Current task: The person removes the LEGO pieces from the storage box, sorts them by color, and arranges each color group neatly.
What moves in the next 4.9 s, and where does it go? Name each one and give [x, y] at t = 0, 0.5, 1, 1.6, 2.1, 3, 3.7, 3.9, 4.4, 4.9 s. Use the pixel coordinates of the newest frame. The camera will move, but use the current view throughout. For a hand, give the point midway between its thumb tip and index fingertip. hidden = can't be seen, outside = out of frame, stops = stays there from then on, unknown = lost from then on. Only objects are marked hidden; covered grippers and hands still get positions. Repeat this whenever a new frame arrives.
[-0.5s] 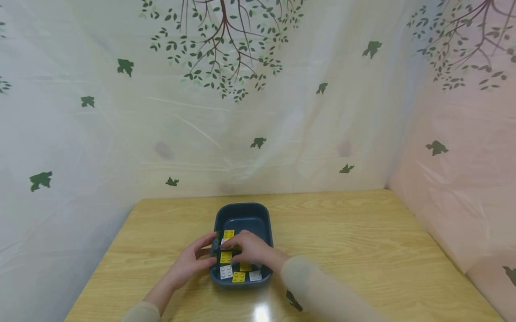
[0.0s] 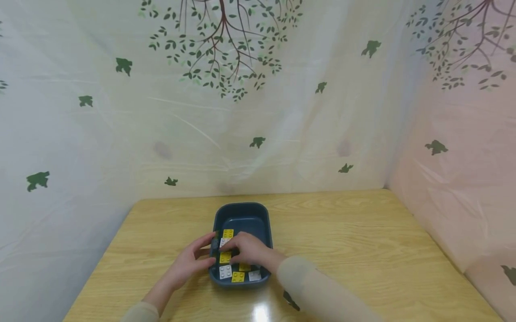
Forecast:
yellow square LEGO brick: [225, 258] [225, 258] [226, 260] [226, 257] [230, 250] [264, 238] [282, 236] stops
right hand: [225, 256] [226, 257] [226, 259] [225, 256] [230, 248] [264, 237] [283, 235] stops

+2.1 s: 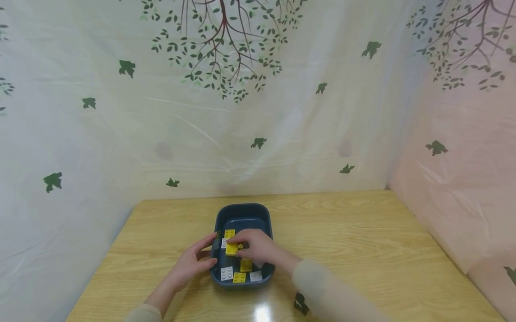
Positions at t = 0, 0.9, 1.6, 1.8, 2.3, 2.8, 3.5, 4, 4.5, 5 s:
yellow square LEGO brick: [231, 250] [265, 238] [283, 236] [284, 236] [284, 235] [282, 235] [283, 236] [284, 237] [284, 242] [284, 242]
right hand: [231, 248] [265, 237] [284, 234] [285, 234] [286, 234] [285, 233] [285, 235] [285, 235] [284, 230] [270, 221]

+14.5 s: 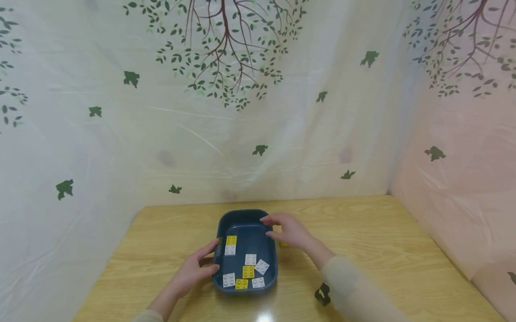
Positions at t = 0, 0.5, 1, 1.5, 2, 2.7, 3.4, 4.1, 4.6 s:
right hand: [265, 227] [246, 240] [234, 249] [231, 244] [232, 237] [231, 239] stops

